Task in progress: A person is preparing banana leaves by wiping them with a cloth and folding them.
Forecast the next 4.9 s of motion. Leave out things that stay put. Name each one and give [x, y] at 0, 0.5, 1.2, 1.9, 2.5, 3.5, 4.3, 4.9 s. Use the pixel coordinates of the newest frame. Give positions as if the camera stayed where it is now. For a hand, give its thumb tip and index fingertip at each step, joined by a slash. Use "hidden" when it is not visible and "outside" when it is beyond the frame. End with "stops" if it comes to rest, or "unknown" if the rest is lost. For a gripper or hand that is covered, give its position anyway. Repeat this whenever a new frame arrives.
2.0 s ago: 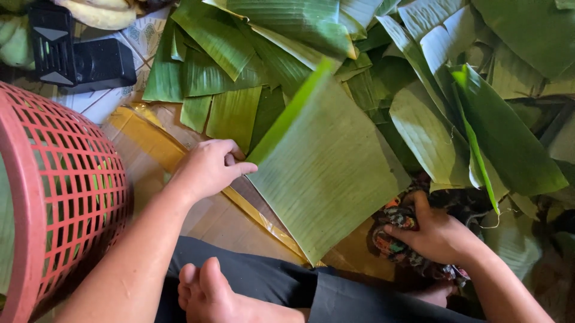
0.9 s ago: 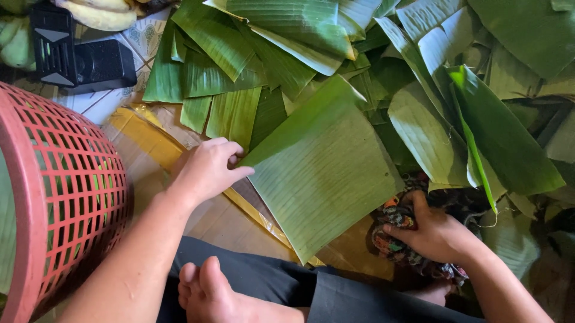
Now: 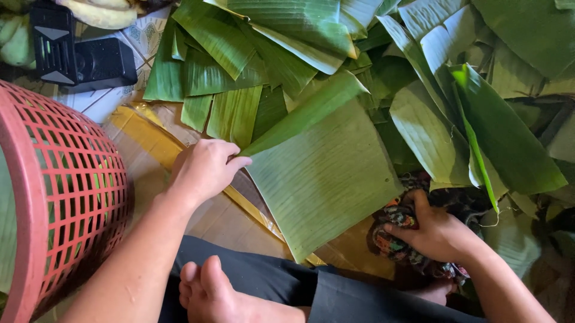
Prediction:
square banana leaf piece: [323, 167] [331, 166] [297, 175] [320, 145] [302, 97] [319, 155] [320, 154] [299, 150]
dark patterned cloth: [415, 231] [495, 174] [369, 101] [319, 223] [427, 213] [427, 223] [423, 215] [425, 217]
left hand: [243, 158]/[233, 164] [248, 164]/[241, 182] [248, 167]/[248, 176] [249, 165]/[243, 179] [194, 135]/[201, 125] [242, 148]/[227, 134] [263, 176]/[247, 151] [213, 144]/[208, 131]
right hand: [391, 230]/[417, 209] [498, 170]/[489, 148] [327, 139]/[331, 109] [335, 227]/[319, 191] [412, 231]/[430, 189] stops

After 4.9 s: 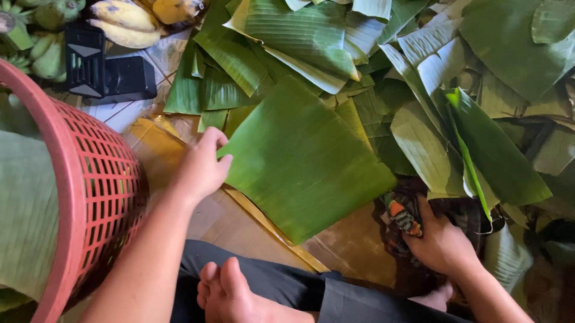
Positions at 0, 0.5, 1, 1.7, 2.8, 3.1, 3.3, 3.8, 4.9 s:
square banana leaf piece: [304, 161] [332, 190] [332, 180] [325, 177] [330, 178] [329, 179] [329, 179] [331, 184] [343, 205]
dark patterned cloth: [420, 224] [423, 231] [422, 229] [422, 227] [424, 231] [424, 230] [424, 230] [424, 231] [429, 234]
left hand: [226, 156]/[221, 143] [254, 177]/[262, 157] [252, 164]/[257, 158] [256, 173]/[238, 164] [255, 167]/[247, 167] [251, 169]/[245, 169] [250, 170]/[245, 170] [248, 166]/[246, 170] [266, 185]/[260, 187]
right hand: [407, 237]/[424, 196] [407, 238]/[424, 195] [410, 238]/[426, 194] [409, 238]/[427, 194] [411, 238]/[428, 197] [411, 237]/[431, 204] [411, 237]/[431, 211] [411, 237]/[430, 203] [410, 233]/[429, 210]

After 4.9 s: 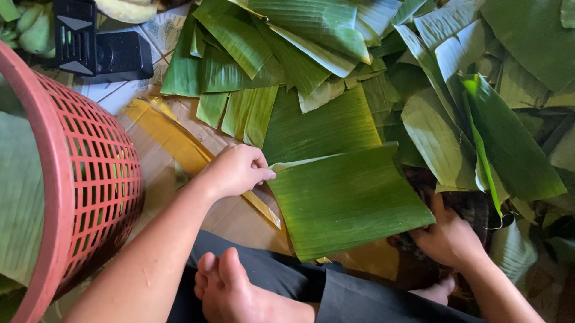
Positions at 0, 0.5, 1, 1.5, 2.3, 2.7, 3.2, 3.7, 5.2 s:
square banana leaf piece: [349, 199] [347, 195] [345, 189] [346, 190] [345, 187] [345, 190] [344, 194] [347, 191] [347, 181]
left hand: [269, 175]/[262, 178] [267, 184]/[261, 188] [260, 170]/[255, 182] [262, 183]/[254, 179] [256, 180]/[250, 183] [259, 181]/[253, 185] [269, 184]/[249, 193] [263, 186]/[253, 187] [262, 169]/[255, 178]

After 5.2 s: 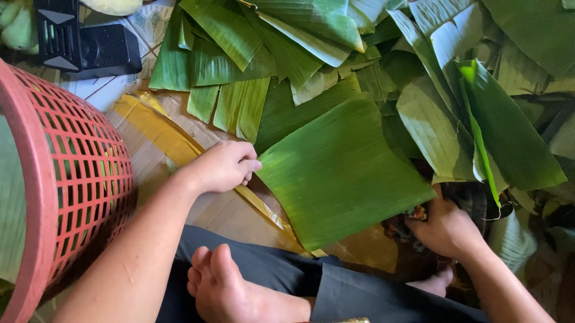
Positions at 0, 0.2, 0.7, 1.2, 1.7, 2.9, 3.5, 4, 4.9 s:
left hand: [256, 165]/[250, 174] [256, 168]/[250, 175] [254, 161]/[249, 171] [255, 152]/[251, 167] [259, 161]/[257, 169] [262, 158]/[260, 152] [260, 160]/[258, 169] [255, 151]/[258, 156] [257, 151]/[257, 152]

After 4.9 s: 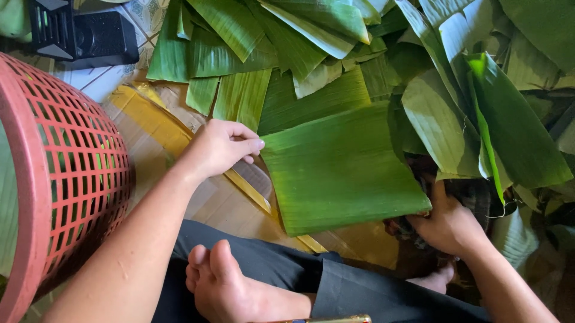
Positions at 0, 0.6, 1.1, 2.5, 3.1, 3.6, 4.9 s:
square banana leaf piece: [341, 170] [328, 164] [326, 167] [334, 193] [342, 197] [346, 200] [345, 201]
left hand: [258, 146]/[257, 147] [248, 136]/[252, 135] [246, 144]/[248, 120] [261, 172]/[251, 180] [269, 172]/[260, 190] [269, 173]/[267, 190] [273, 173]/[265, 190]

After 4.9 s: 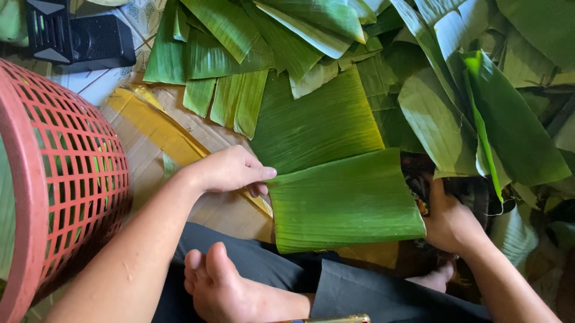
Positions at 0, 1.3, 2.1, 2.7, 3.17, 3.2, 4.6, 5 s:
square banana leaf piece: [344, 201] [342, 201] [339, 200] [327, 186] stops
left hand: [271, 173]/[263, 190] [266, 179]/[264, 180] [264, 181]/[258, 180] [252, 166]/[244, 167] [249, 167]/[247, 168] [249, 167]/[247, 168] [247, 163]/[247, 160] [247, 168]/[248, 161]

